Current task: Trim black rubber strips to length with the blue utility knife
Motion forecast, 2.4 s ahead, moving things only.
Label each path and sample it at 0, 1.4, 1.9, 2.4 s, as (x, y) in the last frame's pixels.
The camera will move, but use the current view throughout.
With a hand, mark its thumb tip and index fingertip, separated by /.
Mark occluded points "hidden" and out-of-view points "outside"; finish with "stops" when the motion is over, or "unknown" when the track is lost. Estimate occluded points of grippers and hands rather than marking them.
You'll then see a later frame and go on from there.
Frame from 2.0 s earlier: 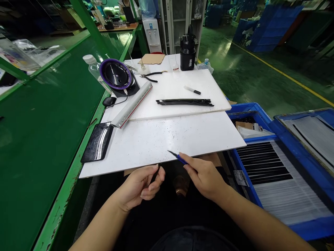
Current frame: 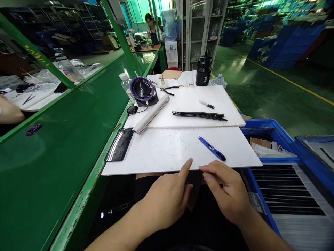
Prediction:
white model train body with red stripe: (152, 114) (140, 125) (180, 135) (185, 140)
black rubber strip: hidden (205, 151) (191, 145) (191, 145)
left hand: (188, 187)/(193, 163) (104, 138)/(108, 134) (110, 143)/(122, 143) (122, 151)/(125, 147)
right hand: (207, 174)/(199, 169) (244, 151)/(243, 149) (240, 144)/(242, 141) (236, 139)/(239, 135)

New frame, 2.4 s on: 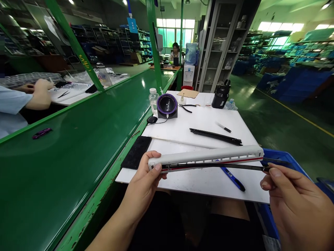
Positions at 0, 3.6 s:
white model train body with red stripe: (206, 158) (179, 119)
black rubber strip: (217, 165) outside
right hand: (272, 169)/(272, 166) outside

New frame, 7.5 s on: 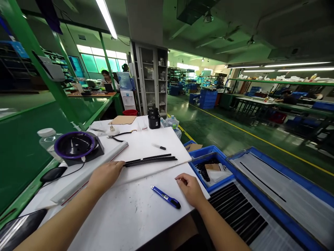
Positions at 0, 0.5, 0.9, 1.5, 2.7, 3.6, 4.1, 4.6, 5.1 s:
black rubber strip: hidden hidden hidden hidden hidden hidden (149, 183) (139, 211) outside
bunch of black rubber strips: (151, 161) (151, 161) (151, 161) (150, 162) (147, 163) (146, 163) (143, 169) stops
left hand: (121, 167)/(124, 166) (120, 167)/(129, 166) (135, 166)/(138, 162) (139, 164)/(143, 163) (142, 164)/(143, 164) (136, 165)/(143, 162) (121, 216)/(127, 211) unknown
right hand: (178, 181)/(175, 182) (178, 181)/(176, 182) (178, 181)/(175, 182) (178, 181)/(176, 182) (179, 181)/(176, 182) (179, 180)/(176, 182) (179, 182)/(176, 183) (137, 239)/(137, 236) (157, 213)/(152, 213)

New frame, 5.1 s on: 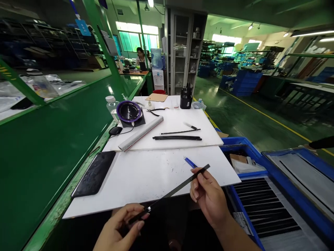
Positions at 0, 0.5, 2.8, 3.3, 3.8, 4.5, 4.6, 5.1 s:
blue utility knife: (193, 165) (193, 165) (193, 165) (193, 165) (196, 169) (201, 206) (196, 207) (178, 203)
black rubber strip: (171, 192) (165, 194) (186, 199) (116, 210) (137, 204) (132, 226) (130, 229) (143, 228)
right hand: (197, 173)/(191, 172) (196, 182)/(193, 177) unknown

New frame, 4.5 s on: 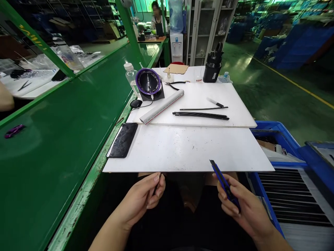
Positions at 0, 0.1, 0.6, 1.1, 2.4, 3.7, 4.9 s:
blue utility knife: (224, 185) (218, 185) (198, 179) (185, 179) (187, 176) (186, 177) (189, 178)
black rubber strip: (156, 188) (154, 189) (165, 190) (156, 224) (156, 220) (157, 218) hidden
left hand: (160, 176)/(161, 186) (159, 176)/(159, 187) (172, 174)/(174, 182) (173, 172)/(174, 180) (175, 171)/(174, 180) stops
right hand: (229, 183)/(217, 179) (221, 187)/(212, 185) (202, 186)/(195, 188) (197, 191)/(184, 175) (200, 191)/(185, 174) (198, 193)/(185, 175) (199, 189)/(185, 174)

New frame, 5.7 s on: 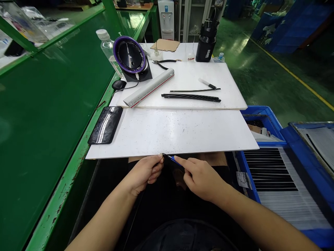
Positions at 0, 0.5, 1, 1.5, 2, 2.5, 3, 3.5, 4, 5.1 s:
black rubber strip: hidden hidden hidden (153, 184) (150, 188) stops

